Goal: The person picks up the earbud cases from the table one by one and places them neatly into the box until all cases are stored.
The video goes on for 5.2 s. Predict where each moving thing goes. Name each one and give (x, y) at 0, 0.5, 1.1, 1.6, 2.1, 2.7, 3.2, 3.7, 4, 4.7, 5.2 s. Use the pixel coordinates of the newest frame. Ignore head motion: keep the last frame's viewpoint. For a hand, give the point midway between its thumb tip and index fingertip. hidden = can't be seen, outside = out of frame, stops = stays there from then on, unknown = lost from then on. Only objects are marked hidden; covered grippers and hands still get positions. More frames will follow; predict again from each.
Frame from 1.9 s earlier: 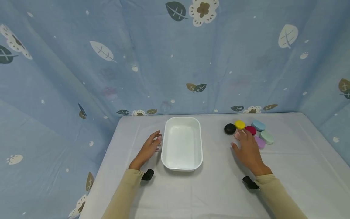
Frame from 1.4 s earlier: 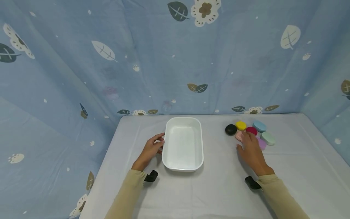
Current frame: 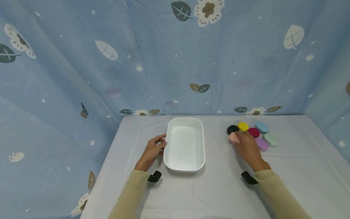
pink earbud case: (234, 138) (223, 132) (203, 126) (192, 124) (186, 125) (182, 125) (179, 131) stops
right hand: (234, 138) (223, 133) (202, 127) (190, 125) (185, 125) (180, 126) (180, 127) (196, 122) (212, 122) (233, 127) (236, 130)

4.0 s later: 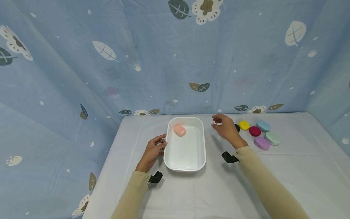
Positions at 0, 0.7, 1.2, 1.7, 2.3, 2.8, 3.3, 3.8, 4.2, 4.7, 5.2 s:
black earbud case: (237, 128) (237, 128) (234, 129) (234, 129) (233, 130) (228, 129) (215, 126) (203, 124) (196, 123) (193, 123) (191, 123)
right hand: (212, 121) (234, 126) (237, 130) (234, 130) (231, 131) (226, 130) (213, 126) (200, 124) (194, 124) (191, 124) (189, 124)

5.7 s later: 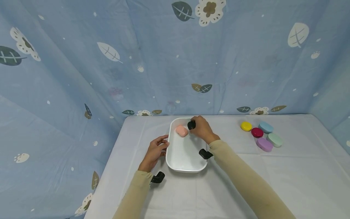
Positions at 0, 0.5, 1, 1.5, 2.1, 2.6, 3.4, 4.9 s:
black earbud case: (191, 125) (196, 130) stops
purple earbud case: (265, 145) (265, 145) (265, 145) (265, 145) (265, 145) (264, 144) (262, 144) (227, 135)
right hand: (190, 126) (194, 124) (215, 126) (234, 134) (261, 144) (269, 148) (265, 147) (228, 136)

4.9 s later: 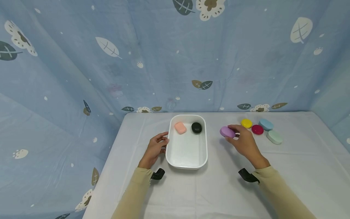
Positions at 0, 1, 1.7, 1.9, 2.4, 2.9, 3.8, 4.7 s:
purple earbud case: (227, 132) (195, 128) (184, 129) (183, 130) (181, 132) (180, 135) (181, 138) (181, 138)
right hand: (228, 133) (194, 129) (182, 131) (181, 132) (179, 134) (179, 134) (218, 124) (248, 123)

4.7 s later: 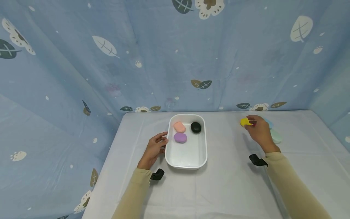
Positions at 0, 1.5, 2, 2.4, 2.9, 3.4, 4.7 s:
yellow earbud case: (246, 122) (239, 124) (232, 125) (219, 123) (204, 123) (195, 127) (192, 133)
right hand: (247, 122) (239, 125) (231, 125) (217, 124) (203, 125) (193, 129) (190, 133)

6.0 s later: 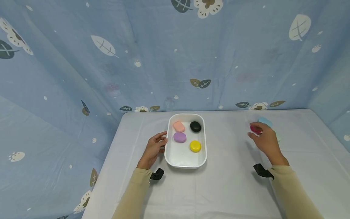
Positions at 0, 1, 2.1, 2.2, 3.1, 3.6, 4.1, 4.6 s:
mint green earbud case: hidden (273, 135) (257, 131) (253, 131) (217, 127) (204, 127) (197, 127) (192, 129)
right hand: (251, 130) (279, 135) (258, 132) (253, 132) (217, 128) (204, 128) (196, 128) (192, 130)

